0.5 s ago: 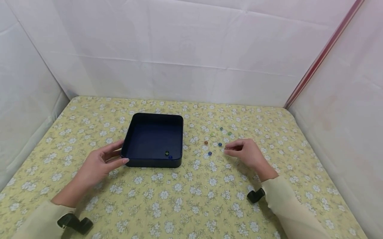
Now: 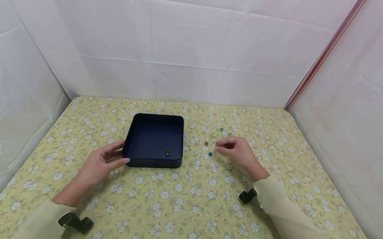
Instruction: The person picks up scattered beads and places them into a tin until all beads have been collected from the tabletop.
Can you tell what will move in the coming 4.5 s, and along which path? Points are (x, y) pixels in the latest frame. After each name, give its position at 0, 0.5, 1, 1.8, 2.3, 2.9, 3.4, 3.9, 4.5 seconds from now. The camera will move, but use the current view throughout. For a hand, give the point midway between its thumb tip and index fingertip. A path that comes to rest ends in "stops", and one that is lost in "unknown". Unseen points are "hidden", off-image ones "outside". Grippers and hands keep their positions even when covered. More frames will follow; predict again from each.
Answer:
clear glass bead: (216, 145) (207, 142) (201, 140) (189, 136) (179, 135) (171, 134) (164, 132) (157, 131) (149, 131)
right hand: (210, 145) (203, 142) (197, 140) (185, 137) (177, 135) (168, 135) (162, 132) (156, 133) (147, 132)

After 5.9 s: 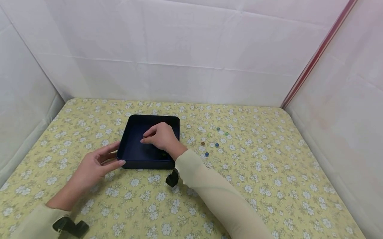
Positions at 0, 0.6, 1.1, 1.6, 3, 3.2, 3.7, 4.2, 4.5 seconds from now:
right hand: (141, 139) (143, 141) (144, 141) (142, 138) (178, 125) (186, 125) (203, 125) (214, 126) (218, 127)

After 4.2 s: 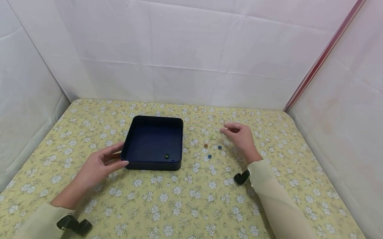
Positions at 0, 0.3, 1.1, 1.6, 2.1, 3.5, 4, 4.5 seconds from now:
green glass bead: (230, 136) (230, 136) (230, 136) (229, 136) (229, 136) (218, 137) (210, 138) (201, 136)
right hand: (217, 128) (221, 129) (224, 134) (223, 135) (223, 136) (212, 137) (204, 138) (196, 137)

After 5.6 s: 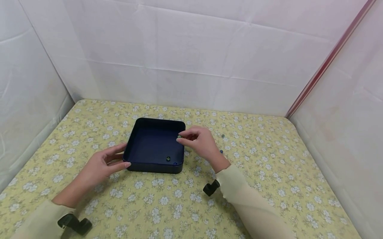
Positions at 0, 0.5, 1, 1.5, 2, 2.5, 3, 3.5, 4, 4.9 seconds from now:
green glass bead: (179, 137) (169, 136) (161, 134) (154, 134) (151, 135) (151, 138) (152, 141) (153, 141) (154, 143) (156, 145)
right hand: (176, 137) (167, 136) (159, 135) (153, 135) (149, 135) (150, 138) (150, 140) (151, 141) (150, 139) (160, 136)

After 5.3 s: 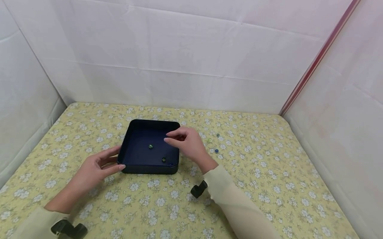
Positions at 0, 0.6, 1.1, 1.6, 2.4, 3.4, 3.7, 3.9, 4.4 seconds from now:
right hand: (164, 137) (183, 134) (197, 131) (206, 129) (212, 132) (212, 135) stops

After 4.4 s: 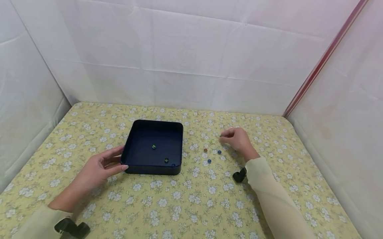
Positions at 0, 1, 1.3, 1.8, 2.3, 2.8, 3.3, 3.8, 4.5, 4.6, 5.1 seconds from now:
teal glass bead: (221, 136) (211, 140) (206, 140) (196, 141) (185, 141) (173, 139) (163, 137) (152, 136) (148, 137) stops
right hand: (215, 136) (205, 141) (200, 142) (191, 142) (180, 142) (170, 139) (160, 138) (150, 137) stops

